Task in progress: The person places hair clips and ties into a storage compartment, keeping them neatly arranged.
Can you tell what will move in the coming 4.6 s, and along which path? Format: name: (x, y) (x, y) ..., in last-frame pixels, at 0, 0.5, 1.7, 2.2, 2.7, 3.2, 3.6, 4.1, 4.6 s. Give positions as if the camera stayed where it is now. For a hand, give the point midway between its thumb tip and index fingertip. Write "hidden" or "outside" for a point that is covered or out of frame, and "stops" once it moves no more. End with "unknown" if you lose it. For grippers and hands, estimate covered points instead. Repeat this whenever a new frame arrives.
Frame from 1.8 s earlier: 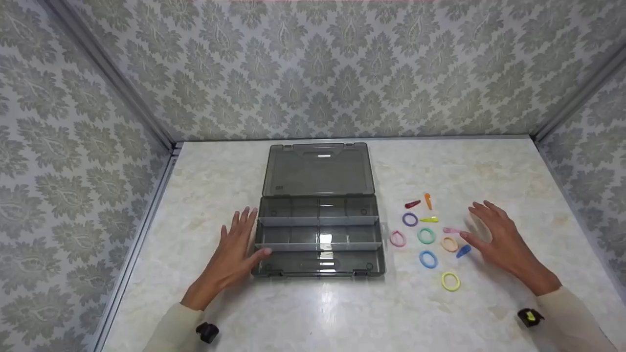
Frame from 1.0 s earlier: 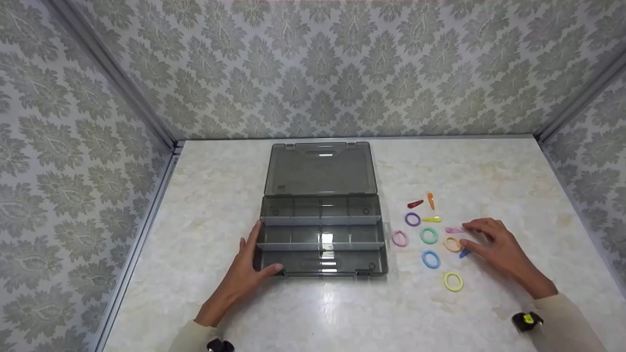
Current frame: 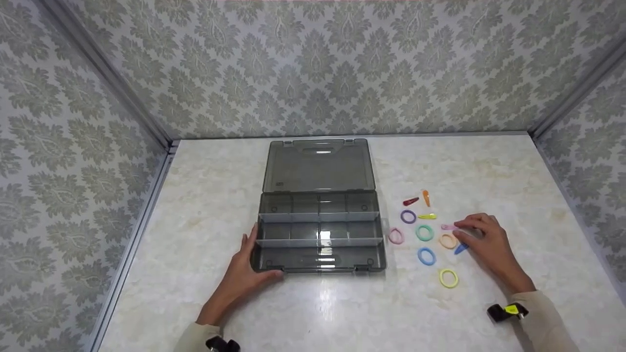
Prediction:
pink hair clip: (448, 227) (449, 227) (444, 219) (431, 212) (410, 207) (391, 204) (373, 201) (355, 202) (341, 204)
right hand: (447, 226) (447, 225) (443, 220) (430, 213) (409, 208) (390, 205) (372, 203) (355, 202) (341, 203)

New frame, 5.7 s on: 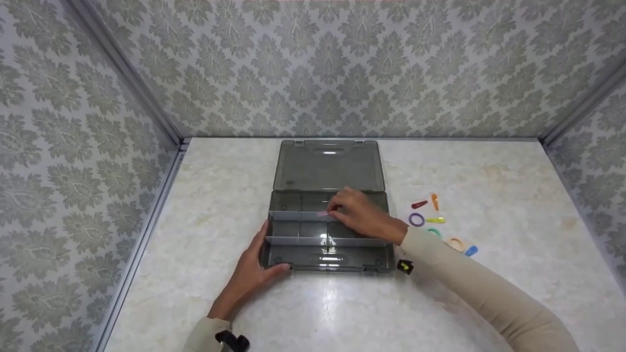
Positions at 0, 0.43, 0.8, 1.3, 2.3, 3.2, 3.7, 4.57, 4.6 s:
pink hair clip: (323, 213) (311, 220) (301, 224) (296, 230) (304, 238) stops
right hand: (322, 212) (311, 216) (301, 220) (292, 227) (294, 221) (337, 216) (359, 212) (399, 207) (400, 207)

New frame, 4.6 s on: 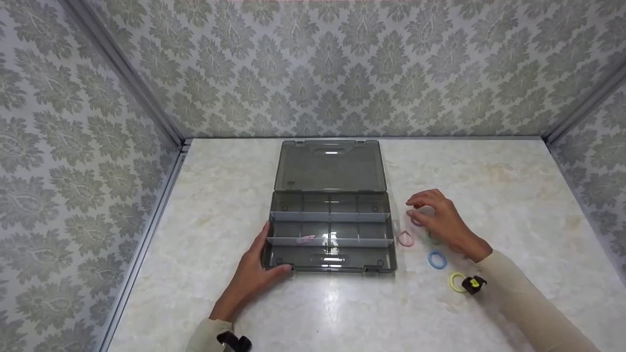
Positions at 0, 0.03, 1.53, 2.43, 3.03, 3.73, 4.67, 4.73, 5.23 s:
red hair clip: hidden hidden (421, 204) (420, 200) (416, 194) (395, 200) (358, 206) (356, 206) (336, 211)
right hand: (401, 207) (402, 207) (422, 200) (423, 202) (418, 196) (397, 202) (360, 207) (358, 207) (339, 210)

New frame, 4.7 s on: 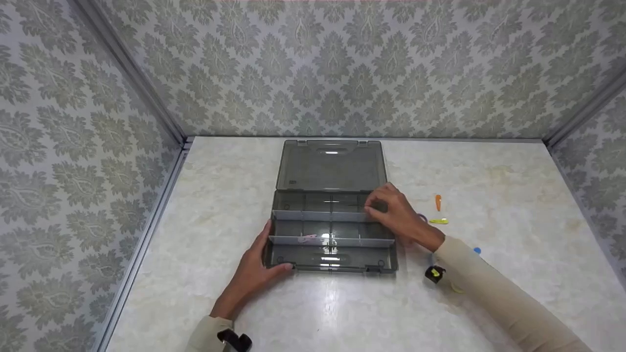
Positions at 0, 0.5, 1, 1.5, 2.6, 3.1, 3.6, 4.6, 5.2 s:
red hair clip: (358, 206) (338, 211) (324, 219) (315, 223) (298, 228) stops
right hand: (359, 207) (341, 209) (325, 216) (318, 220) (301, 221) (294, 222) (295, 223) (345, 213) (382, 207)

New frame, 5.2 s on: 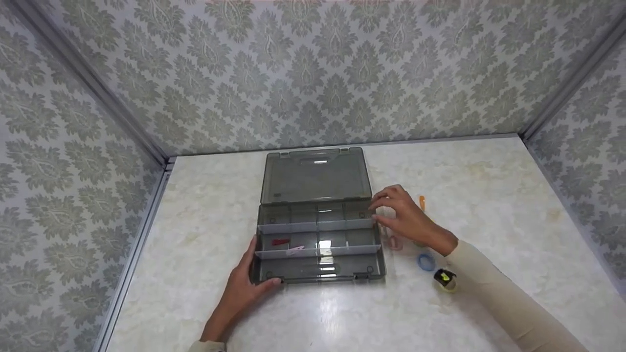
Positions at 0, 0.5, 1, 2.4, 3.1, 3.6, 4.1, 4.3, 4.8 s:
orange hair clip: (423, 202) (423, 202) (423, 202) (422, 203) (419, 204) (405, 202) (384, 206) (378, 208) (368, 210)
right hand: (366, 213) (396, 205) (415, 202) (416, 201) (412, 202) (399, 203) (379, 207) (372, 208) (362, 212)

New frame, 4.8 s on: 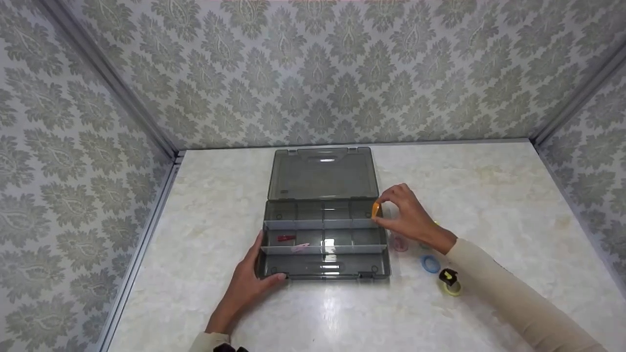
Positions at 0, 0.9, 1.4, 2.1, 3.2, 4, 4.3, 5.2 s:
orange hair clip: (375, 210) (352, 222) (338, 226) (324, 234) (318, 238) stops
right hand: (368, 212) (346, 222) (332, 228) (319, 234) (312, 238) (339, 223) (353, 213) (411, 201)

